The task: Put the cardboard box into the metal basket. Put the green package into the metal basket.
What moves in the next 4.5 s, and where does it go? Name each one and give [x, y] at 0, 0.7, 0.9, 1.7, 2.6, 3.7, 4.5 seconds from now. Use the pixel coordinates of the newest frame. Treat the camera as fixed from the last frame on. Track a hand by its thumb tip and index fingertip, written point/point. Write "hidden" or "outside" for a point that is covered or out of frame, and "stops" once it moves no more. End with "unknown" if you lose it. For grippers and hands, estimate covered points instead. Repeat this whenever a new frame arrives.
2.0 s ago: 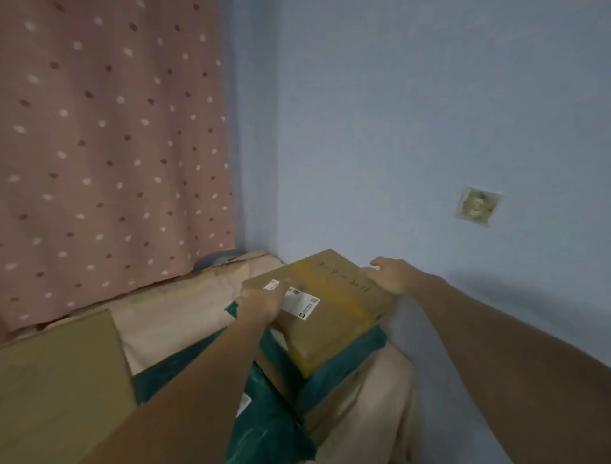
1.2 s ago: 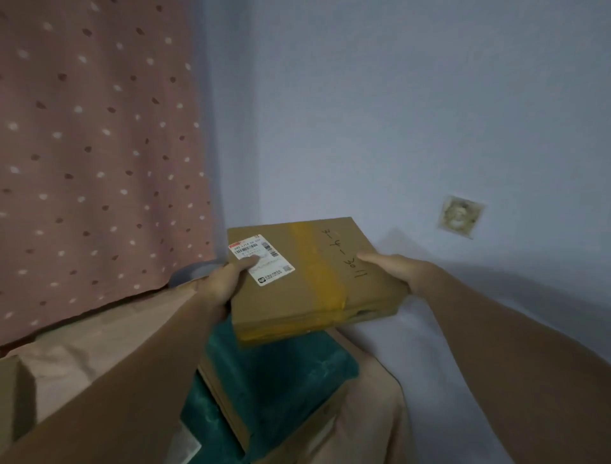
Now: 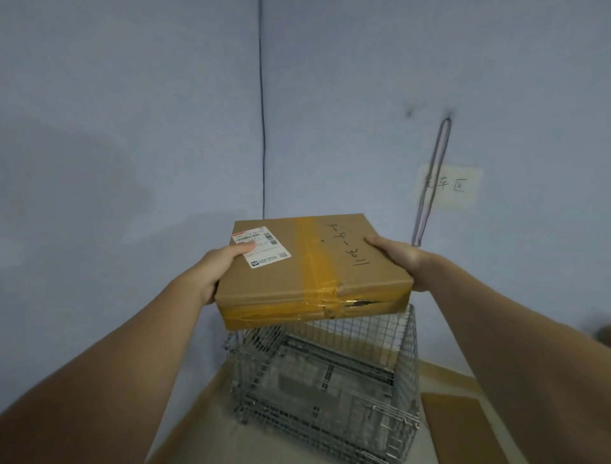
cardboard box with yellow tape: [310, 268] [381, 253] [381, 264] [360, 358] [367, 370] hidden hidden
left hand: [258, 246]/[256, 255] [353, 233]/[348, 241] [358, 245]/[355, 251] [340, 348]/[336, 347] [350, 364]/[347, 362] [316, 169]/[305, 156] unknown
right hand: [366, 235]/[361, 259] [420, 247]/[418, 264] [416, 261]/[416, 275] [377, 360]/[390, 369] [376, 379]/[383, 377] [343, 165]/[347, 157] outside

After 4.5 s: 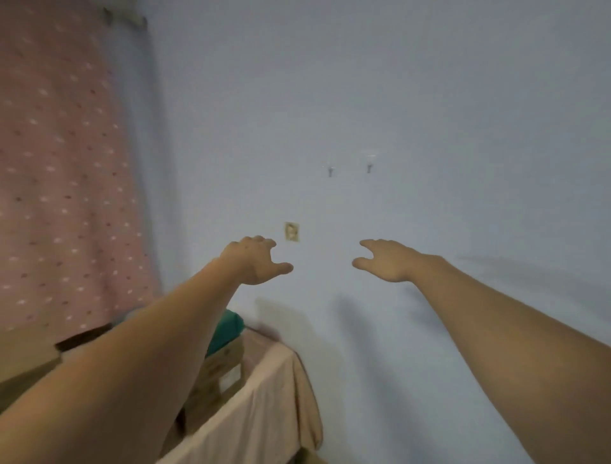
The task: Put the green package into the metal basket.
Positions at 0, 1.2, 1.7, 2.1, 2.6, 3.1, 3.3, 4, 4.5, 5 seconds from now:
green plastic-wrapped package: [224, 330] [224, 330] [195, 321] [192, 271] [231, 241] [362, 261] [495, 324] hidden hidden hidden
left hand: [293, 262]/[272, 239] [170, 289]/[140, 295] [173, 320]/[174, 330] [167, 272]/[171, 277] [208, 229]/[212, 234] [333, 233]/[342, 240] [444, 272]/[453, 282] unknown
right hand: [354, 259]/[363, 239] [209, 278]/[217, 272] [201, 308]/[202, 318] [202, 256]/[200, 267] [249, 225]/[248, 229] [384, 239]/[382, 249] [546, 297]/[538, 313] unknown

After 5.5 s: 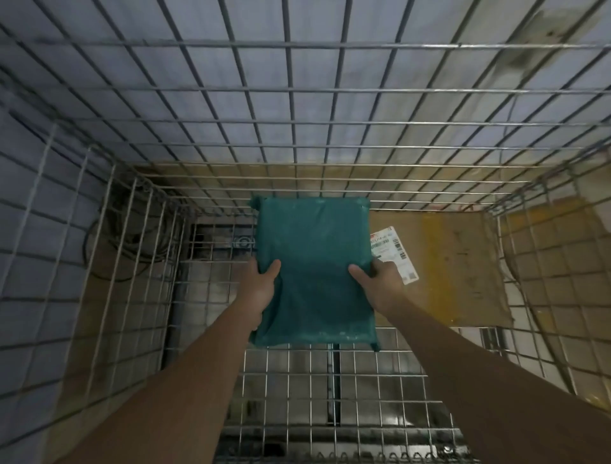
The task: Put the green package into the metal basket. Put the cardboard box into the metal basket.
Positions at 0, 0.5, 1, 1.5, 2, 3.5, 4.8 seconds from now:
left hand: [279, 261]/[273, 257] [265, 261]/[256, 228] unknown
right hand: [350, 265]/[357, 264] [357, 232]/[371, 201] unknown

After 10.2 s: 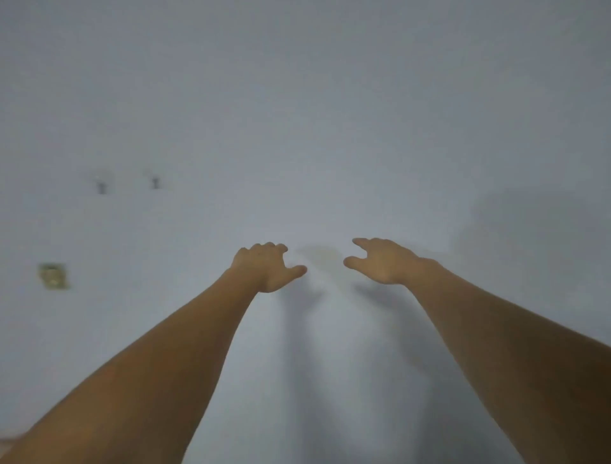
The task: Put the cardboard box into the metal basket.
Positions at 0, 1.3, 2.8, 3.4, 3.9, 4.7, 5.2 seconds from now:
left hand: [306, 264]/[286, 244] outside outside outside outside [467, 384]/[480, 406] outside
right hand: [346, 259]/[356, 239] outside outside outside [72, 324]/[59, 348] outside outside

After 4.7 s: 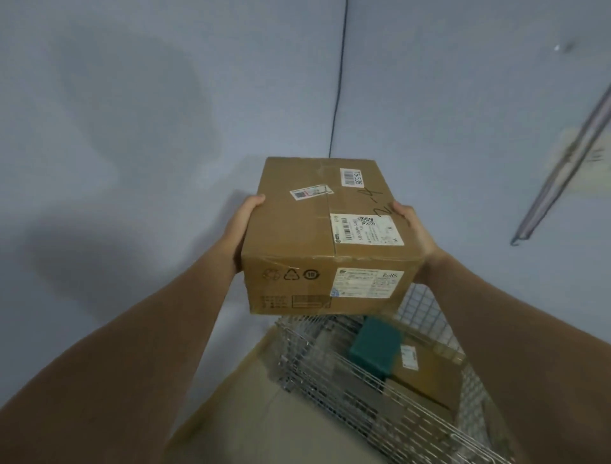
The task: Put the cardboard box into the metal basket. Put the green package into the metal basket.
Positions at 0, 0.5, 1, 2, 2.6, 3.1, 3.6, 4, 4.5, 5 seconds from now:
cardboard box with several white labels: [329, 234] [407, 242] [379, 279] [352, 338] [355, 309] [355, 309] hidden hidden hidden hidden
left hand: [265, 199]/[275, 211] [368, 226]/[368, 235] [354, 282]/[350, 287] [324, 364]/[335, 384] [340, 331]/[335, 337] [316, 184]/[300, 168] [5, 173]/outside unknown
right hand: [392, 205]/[370, 226] [450, 242]/[434, 253] [401, 310]/[397, 308] [342, 348]/[348, 346] [364, 330]/[368, 323] [336, 177]/[338, 165] [89, 159]/[63, 128] unknown

